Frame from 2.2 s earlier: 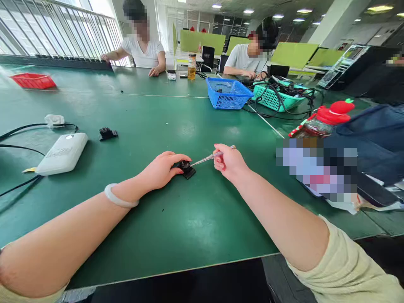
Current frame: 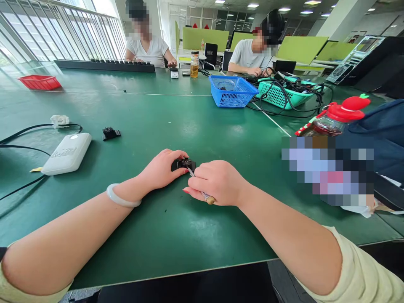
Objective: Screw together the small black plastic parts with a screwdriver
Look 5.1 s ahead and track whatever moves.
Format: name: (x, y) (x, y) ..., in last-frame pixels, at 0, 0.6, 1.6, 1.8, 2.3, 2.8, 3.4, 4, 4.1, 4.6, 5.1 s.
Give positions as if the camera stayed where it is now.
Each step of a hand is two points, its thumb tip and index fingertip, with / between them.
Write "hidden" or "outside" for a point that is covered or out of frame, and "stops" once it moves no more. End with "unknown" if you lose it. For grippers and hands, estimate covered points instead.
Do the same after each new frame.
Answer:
small clear-handled screwdriver: (200, 185) (196, 185) (211, 162) (206, 156) (208, 157) (205, 157) (223, 144) (210, 152) (212, 151) (218, 146) (215, 148)
black plastic socket housing: (186, 166) (186, 166) (186, 166) (186, 167) (187, 167) (188, 168) (188, 167) (188, 167) (187, 167) (177, 162) hidden
flat black plastic frame: hidden hidden (191, 171) (192, 172) (192, 172) (193, 172) (191, 153) (96, 157) stops
small black plastic insert: (187, 162) (188, 161) (195, 154) (195, 154) (195, 154) (195, 154) (195, 154) (192, 157) (191, 158) hidden hidden
left hand: (186, 168)/(188, 160) (185, 168)/(188, 158) (188, 174)/(190, 161) (189, 175)/(192, 161) (186, 174)/(192, 158) (189, 176)/(193, 159) (179, 159)/(187, 148) (185, 172)/(182, 153) (193, 174)/(192, 150) (183, 164)/(187, 162) (124, 143)/(126, 141)
right hand: (185, 187)/(199, 189) (180, 194)/(197, 190) (196, 153)/(205, 170) (191, 159)/(197, 162) (197, 157)/(201, 164) (194, 160)/(198, 166) (212, 140)/(213, 148) (200, 152)/(202, 159) (202, 150)/(204, 157) (209, 144)/(210, 152) (207, 146)/(208, 155)

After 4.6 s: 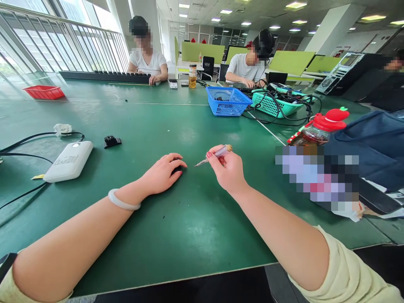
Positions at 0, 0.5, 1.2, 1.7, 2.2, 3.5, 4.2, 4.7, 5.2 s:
small clear-handled screwdriver: (215, 155) (212, 157) (211, 157) (209, 158) (211, 158) (209, 160) (208, 160) (208, 160) (214, 155)
black plastic socket housing: (177, 170) hidden hidden (107, 154) (107, 154) (107, 154) (110, 154) (111, 153) (187, 175)
flat black plastic frame: (99, 166) (99, 166) (99, 166) (99, 166) (99, 166) (99, 166) hidden hidden (192, 177)
left hand: (182, 172)/(186, 169) (126, 152)/(128, 150) (110, 141)/(112, 138) (100, 146)/(106, 138) (105, 146)/(107, 140) (88, 166)/(90, 153) (105, 146)/(96, 147) (113, 153)/(101, 153) (187, 178)/(186, 170)
right hand: (206, 153)/(207, 160) (204, 156)/(206, 163) (203, 156)/(204, 164) (203, 158)/(205, 166) (203, 157)/(204, 166) (201, 159)/(203, 167) (201, 160)/(203, 167) (201, 160)/(203, 167) (205, 153)/(206, 159)

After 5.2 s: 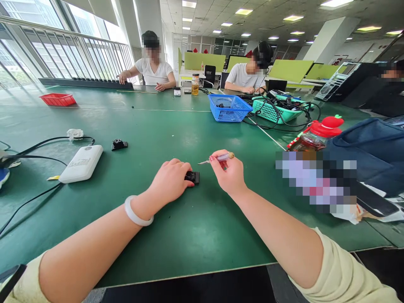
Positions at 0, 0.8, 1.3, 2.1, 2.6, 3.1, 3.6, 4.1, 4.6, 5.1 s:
small clear-handled screwdriver: (218, 158) (216, 174) (201, 201) (215, 181) (204, 204) (205, 198) (218, 176) (220, 173) (220, 163) (218, 166)
right hand: (210, 156)/(210, 162) (209, 164)/(213, 182) (185, 202)/(199, 201) (206, 171)/(211, 187) (186, 211)/(202, 206) (188, 201)/(203, 200) (210, 165)/(214, 184) (215, 161)/(216, 181) (214, 147)/(219, 166) (218, 154)/(219, 163)

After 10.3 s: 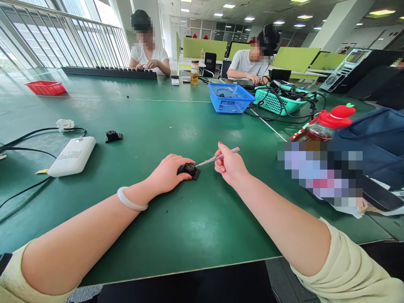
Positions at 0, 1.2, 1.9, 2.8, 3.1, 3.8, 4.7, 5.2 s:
small clear-handled screwdriver: (218, 157) (217, 158) (208, 182) (204, 187) (207, 180) (219, 149) (209, 154) (216, 148)
small black plastic insert: hidden hidden hidden (191, 164) (191, 161) (202, 156) stops
left hand: (191, 175)/(195, 164) (192, 172)/(192, 164) (190, 172)/(191, 163) (188, 171)/(190, 156) (189, 172)/(191, 156) (191, 174)/(190, 164) stops
right hand: (217, 141)/(219, 155) (215, 140)/(217, 157) (193, 178)/(202, 185) (190, 183)/(202, 189) (194, 175)/(204, 182) (213, 145)/(213, 153) (202, 158)/(203, 152) (211, 148)/(221, 133)

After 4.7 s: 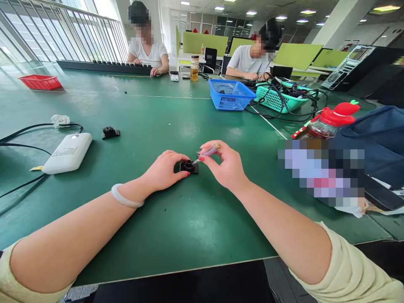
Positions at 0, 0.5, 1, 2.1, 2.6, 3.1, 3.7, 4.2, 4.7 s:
small clear-handled screwdriver: (208, 152) (216, 145) (211, 147) (212, 155) (194, 168) (206, 154) (224, 140) (211, 151) (214, 151)
black plastic socket housing: (188, 166) (188, 166) (189, 166) (189, 166) (184, 166) (190, 167) (190, 167) (190, 167) (168, 157)
flat black plastic frame: (194, 169) (195, 170) (195, 170) (195, 170) (196, 170) (197, 169) (177, 159) hidden hidden
left hand: (190, 173)/(190, 163) (190, 172)/(191, 162) (190, 173)/(191, 163) (190, 173)/(191, 162) (191, 172)/(191, 164) (192, 174)/(193, 162) (177, 161)/(178, 150) (197, 174)/(199, 155) (170, 157)/(174, 152)
right hand: (201, 156)/(202, 150) (210, 146)/(221, 130) (209, 145)/(212, 134) (209, 156)/(211, 147) (190, 170)/(187, 168) (205, 155)/(201, 146) (223, 138)/(226, 134) (208, 150)/(208, 146) (214, 147)/(214, 143)

